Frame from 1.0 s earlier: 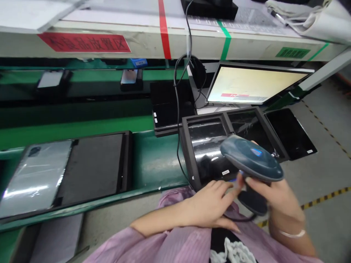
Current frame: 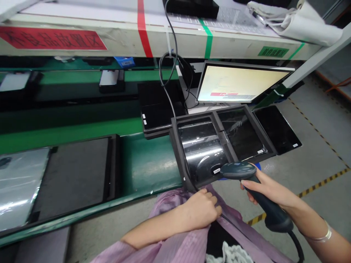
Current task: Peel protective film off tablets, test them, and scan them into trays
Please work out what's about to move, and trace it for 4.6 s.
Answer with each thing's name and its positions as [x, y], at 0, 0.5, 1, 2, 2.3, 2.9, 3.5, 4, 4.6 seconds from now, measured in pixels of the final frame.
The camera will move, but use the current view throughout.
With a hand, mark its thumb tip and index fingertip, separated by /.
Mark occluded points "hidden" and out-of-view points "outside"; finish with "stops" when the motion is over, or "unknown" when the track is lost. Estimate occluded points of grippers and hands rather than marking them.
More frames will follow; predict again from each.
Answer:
dark handheld barcode scanner: [252, 184] [289, 167] [297, 161] [297, 158] [297, 159] [296, 158] [224, 157] [148, 164] [132, 161]
grey tablet in protective film: [20, 188] [20, 188] [20, 188] [20, 188] [20, 188] [20, 188] [20, 188] outside outside
left hand: [215, 214]/[212, 213] [231, 202]/[232, 200] [243, 198]/[244, 195] [248, 199]/[251, 194] [251, 198]/[253, 192] [253, 193]/[253, 187] [165, 191]/[164, 188] [13, 214]/outside outside
right hand: [241, 181]/[240, 169] [276, 166]/[275, 154] [284, 159]/[286, 152] [288, 157]/[290, 155] [287, 157]/[288, 155] [287, 156]/[289, 155] [221, 159]/[217, 146] [141, 168]/[155, 153] [126, 163]/[139, 149]

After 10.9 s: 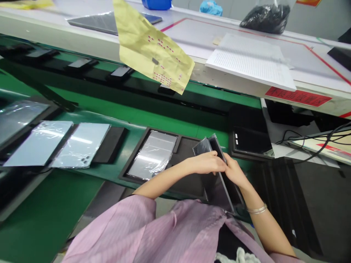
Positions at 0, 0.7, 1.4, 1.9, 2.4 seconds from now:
grey tablet in protective film: [226, 168] hidden hidden hidden [225, 186]
grey tablet in protective film: [212, 179] [221, 174] hidden hidden hidden
left hand: [218, 171]/[218, 175] [199, 154]/[199, 154] unknown
right hand: [219, 160]/[215, 155] [235, 163]/[234, 156] unknown

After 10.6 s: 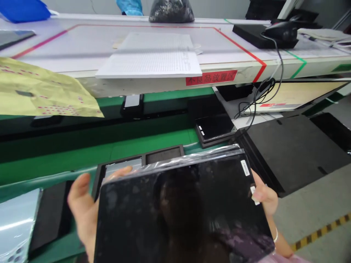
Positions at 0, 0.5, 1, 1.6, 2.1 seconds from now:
grey tablet in protective film: [181, 216] [207, 170] [341, 182] [334, 140] [279, 138]
grey tablet in protective film: hidden hidden [294, 159] [292, 148] hidden
right hand: [252, 194]/[235, 167] [251, 183]/[249, 172] outside outside [319, 172]/[311, 159]

